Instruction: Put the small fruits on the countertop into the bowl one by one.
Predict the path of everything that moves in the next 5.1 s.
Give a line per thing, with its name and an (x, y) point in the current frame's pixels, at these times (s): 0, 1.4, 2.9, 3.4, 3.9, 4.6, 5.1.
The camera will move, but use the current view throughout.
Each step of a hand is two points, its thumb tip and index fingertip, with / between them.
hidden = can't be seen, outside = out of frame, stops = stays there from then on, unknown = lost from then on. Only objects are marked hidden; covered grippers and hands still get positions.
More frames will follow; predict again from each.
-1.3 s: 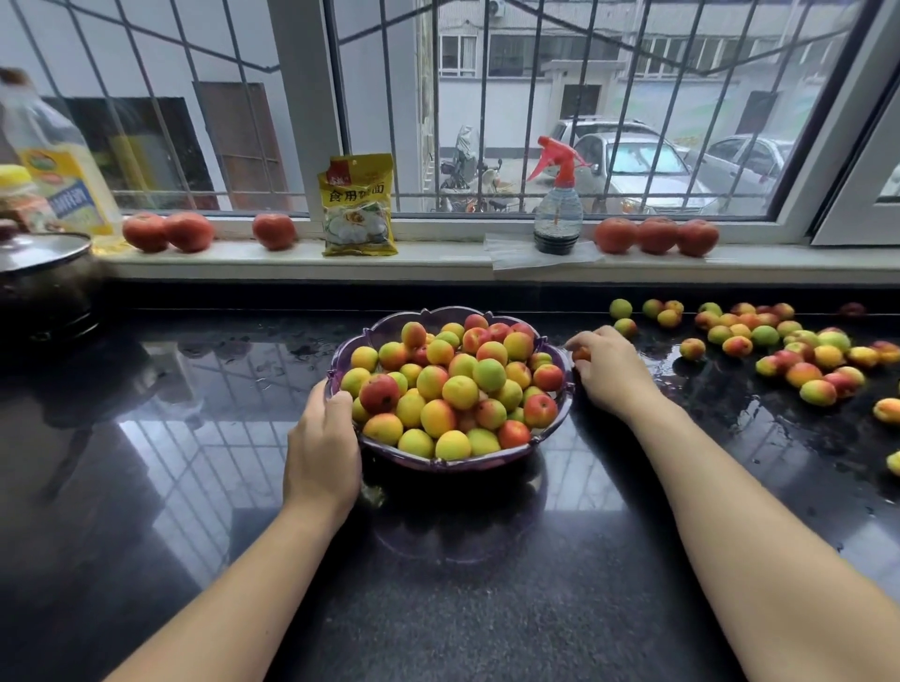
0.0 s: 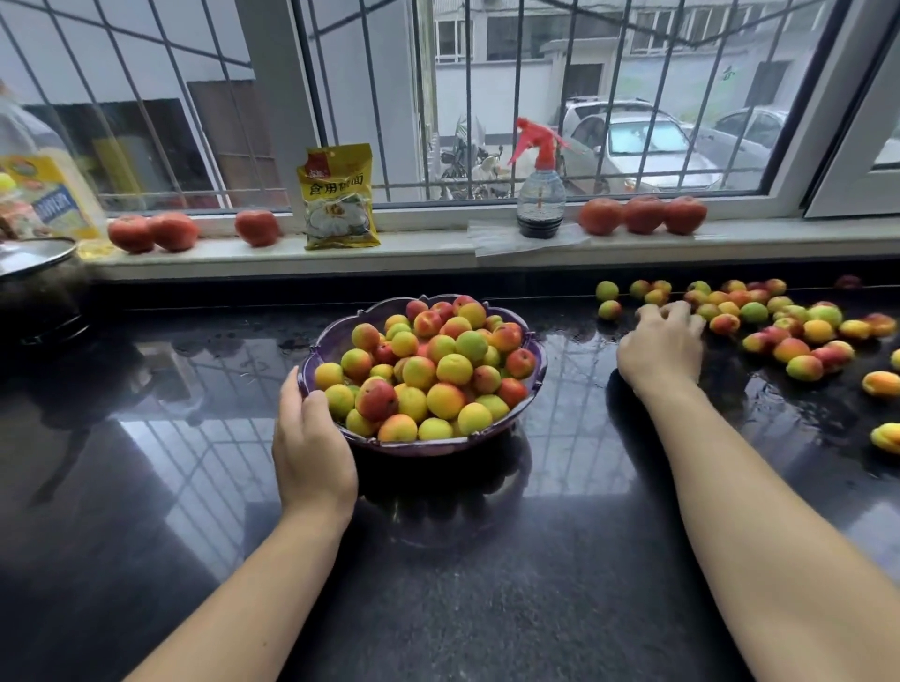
right hand: (637, 334)/(645, 321) (596, 323)/(593, 309) (526, 299)/(508, 299) (577, 331)/(580, 309) (586, 307)/(596, 288) (417, 302)/(405, 308) (543, 260)/(529, 275)

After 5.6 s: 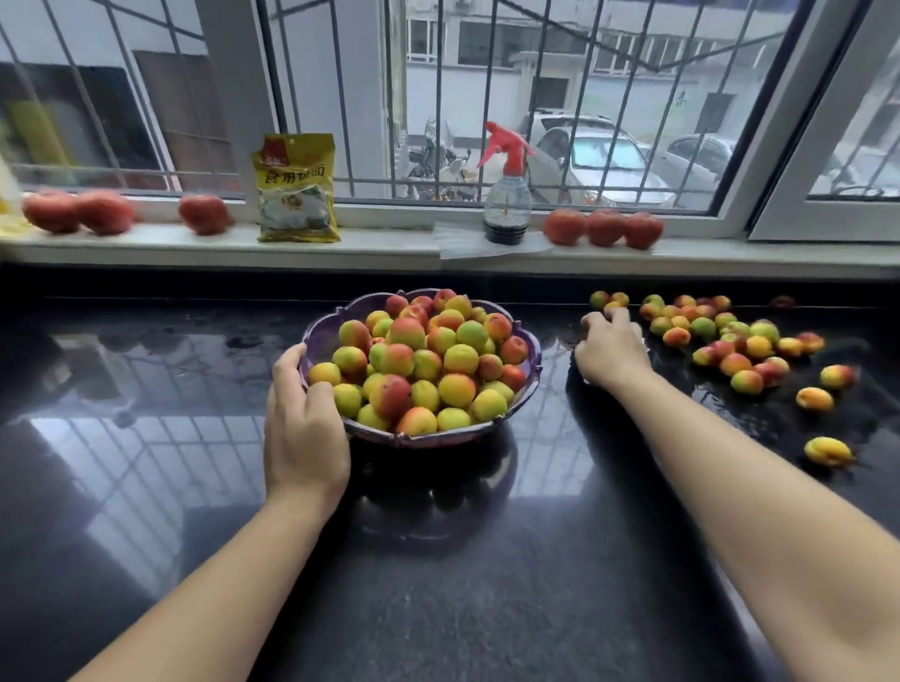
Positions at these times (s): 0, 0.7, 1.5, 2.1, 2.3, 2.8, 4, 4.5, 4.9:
purple bowl: (419, 373) (424, 373) (422, 376) (435, 382) (441, 383) (441, 384) (425, 381) (431, 383) (434, 381)
golden apricot: (613, 309) (561, 293) hidden hidden hidden hidden hidden hidden hidden
yellow and red apricot: (620, 298) (620, 298) (620, 298) (620, 298) (620, 298) (620, 298) (620, 298) (617, 298) (592, 316)
left hand: (314, 382)/(305, 340) (316, 379)/(304, 337) (301, 385)/(291, 338) (296, 366)/(297, 348) (329, 367)/(319, 331) (327, 376)/(321, 332) (272, 376)/(270, 359) (305, 362)/(298, 329) (311, 364)/(309, 332)
right hand: (584, 342)/(586, 325) (555, 298)/(559, 278) (559, 327)/(560, 335) (588, 349)/(572, 333) (592, 336)/(590, 314) (581, 320)/(591, 311) (588, 366)/(582, 355) (582, 310)/(601, 293) (600, 329)/(593, 305)

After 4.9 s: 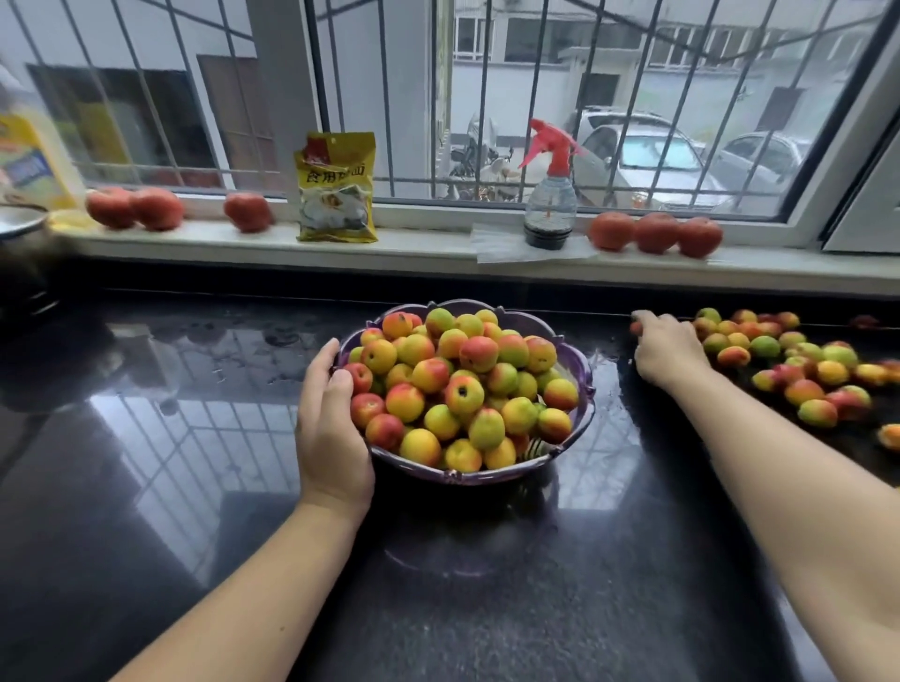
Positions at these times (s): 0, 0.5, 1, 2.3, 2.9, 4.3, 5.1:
purple bowl: (464, 394) (453, 394) (461, 393) (487, 400) stops
split yellow apricot: outside outside outside (606, 410) hidden hidden hidden
yellow and crimson apricot: (766, 380) (766, 380) (766, 380) (766, 380) (766, 380) (766, 380) (732, 389)
left hand: (338, 371)/(338, 336) (340, 370)/(338, 336) (340, 381)/(324, 346) (377, 408)/(367, 391) (362, 385)/(397, 374) (370, 388)/(397, 367) (364, 379)/(387, 363)
right hand: (645, 342)/(639, 316) (508, 390)/(504, 364) (636, 391)/(622, 385) (585, 413)/(592, 413) (724, 405)/(740, 386) (663, 372)/(654, 369) (731, 406)/(742, 380)

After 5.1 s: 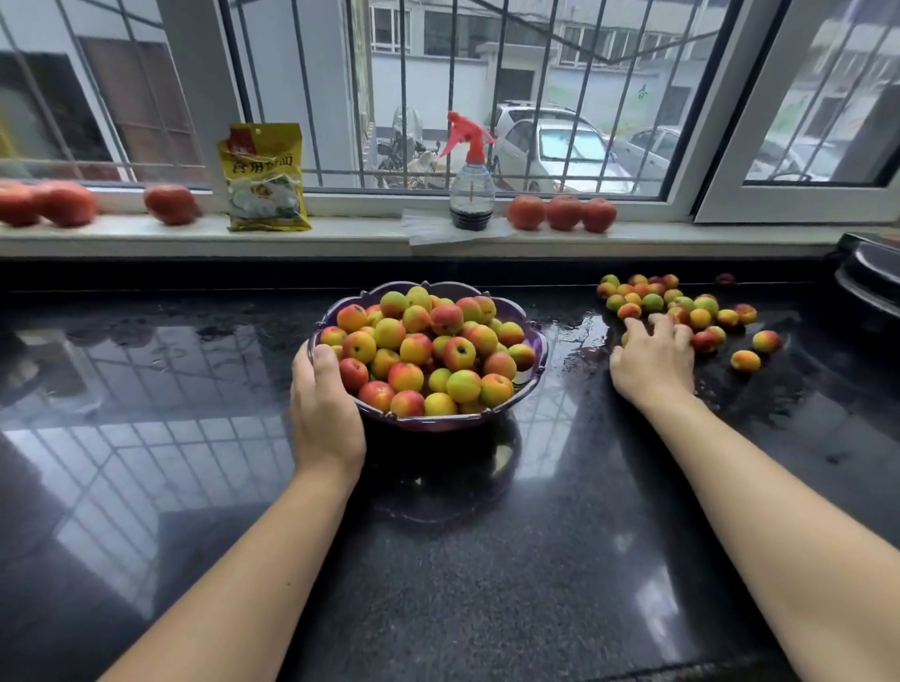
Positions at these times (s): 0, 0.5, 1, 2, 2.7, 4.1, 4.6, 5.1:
purple bowl: (429, 359) (419, 360) (428, 358) (473, 349) stops
yellow and crimson apricot: (627, 337) (438, 338) hidden hidden hidden hidden hidden hidden
orange and yellow apricot: (680, 336) (680, 336) (680, 336) (653, 345) (444, 334) (444, 341) stops
oval orange apricot: (745, 361) (745, 361) (745, 361) (745, 361) (745, 361) (605, 326) hidden hidden
red and yellow apricot: (705, 340) (705, 340) (705, 340) (705, 340) (705, 340) (705, 340) (705, 340) (655, 326)
left hand: (314, 343)/(333, 333) (316, 344)/(334, 329) (322, 344)/(304, 326) (386, 341)/(355, 317) (377, 349)/(357, 319) (399, 353)/(366, 310) (441, 375)/(410, 326) (454, 382)/(424, 332)
right hand: (626, 350)/(634, 328) (441, 357)/(444, 327) (536, 319)/(526, 308) (657, 356)/(661, 336) (442, 339)/(443, 314) (598, 327)/(604, 315) (528, 317)/(518, 302) (657, 343)/(682, 327)

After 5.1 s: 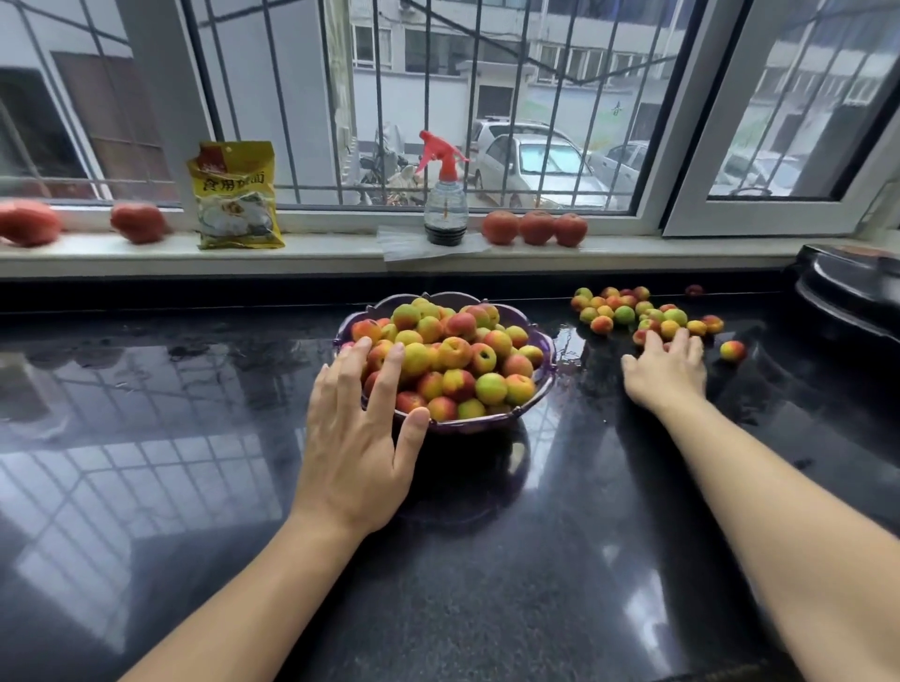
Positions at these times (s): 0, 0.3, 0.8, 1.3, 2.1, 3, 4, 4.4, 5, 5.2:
red and yellow apricot: (618, 340) (587, 332) (538, 319) (478, 328) stops
red and green apricot: (683, 347) (683, 347) (683, 347) (683, 347) hidden (427, 328) hidden hidden hidden hidden
red-tipped yellow apricot: (733, 350) (733, 350) (733, 350) (733, 350) (733, 350) (733, 350) hidden hidden (527, 326) hidden
left hand: (421, 401)/(393, 351) (419, 399)/(393, 350) (406, 395)/(380, 347) (414, 404)/(390, 350) (414, 402)/(391, 352) (414, 404)/(382, 357) (622, 472)/(614, 445) (620, 468)/(615, 441) (466, 432)/(460, 405) (464, 425)/(459, 414)
right hand: (627, 355)/(651, 339) (623, 354)/(634, 334) (531, 310)/(544, 294) (563, 285)/(544, 308) (644, 355)/(664, 342) (427, 303)/(429, 307) (702, 360)/(728, 337) (715, 374)/(708, 366) (528, 275)/(509, 270) (573, 290)/(557, 277)

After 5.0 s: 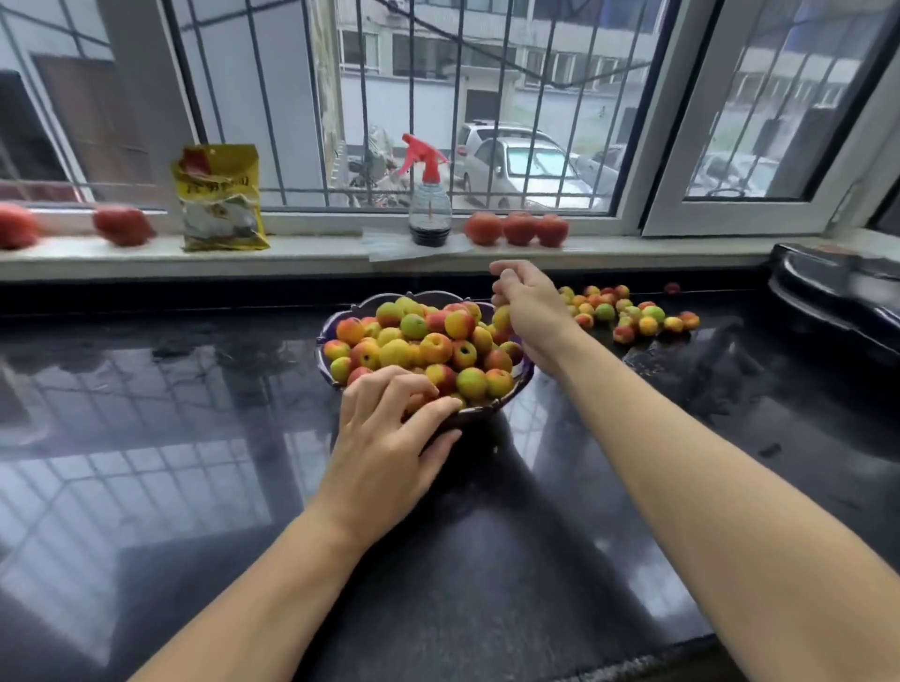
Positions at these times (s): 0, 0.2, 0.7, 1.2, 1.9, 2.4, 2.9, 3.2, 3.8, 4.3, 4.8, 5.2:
purple bowl: (425, 361) (425, 360) (404, 349) (406, 348) (405, 349) (405, 350) (394, 362) stops
red-orange apricot: (584, 321) (584, 321) (584, 321) (547, 313) (455, 293) (466, 315) stops
crimson and yellow-green apricot: (623, 333) (623, 333) (623, 333) (623, 333) (623, 333) (623, 333) (623, 333) (585, 330) (482, 319) (474, 343) stops
green and orange apricot: hidden hidden (567, 312) (567, 312) (567, 312) (567, 312) (567, 312) (567, 312) (567, 312) (567, 312) (554, 324) (544, 332)
left hand: (446, 424)/(441, 398) (444, 417)/(440, 407) (318, 371)/(291, 336) (340, 371)/(297, 329) (342, 372)/(288, 334) (335, 368)/(321, 347) (276, 355)/(285, 347) (278, 356)/(291, 346) (280, 354)/(300, 345) (281, 357)/(312, 349) (279, 360)/(303, 351) (281, 360)/(305, 354)
right hand: (507, 273)/(488, 269) (551, 287)/(535, 275) (566, 363)/(556, 345) (558, 332)/(571, 316) (452, 282)/(455, 276) (504, 333)/(478, 340) (565, 345)/(574, 329) (587, 334)/(600, 323) (478, 316)/(486, 304) (560, 354)/(547, 345) (542, 321)/(556, 306) (543, 338)/(552, 332)

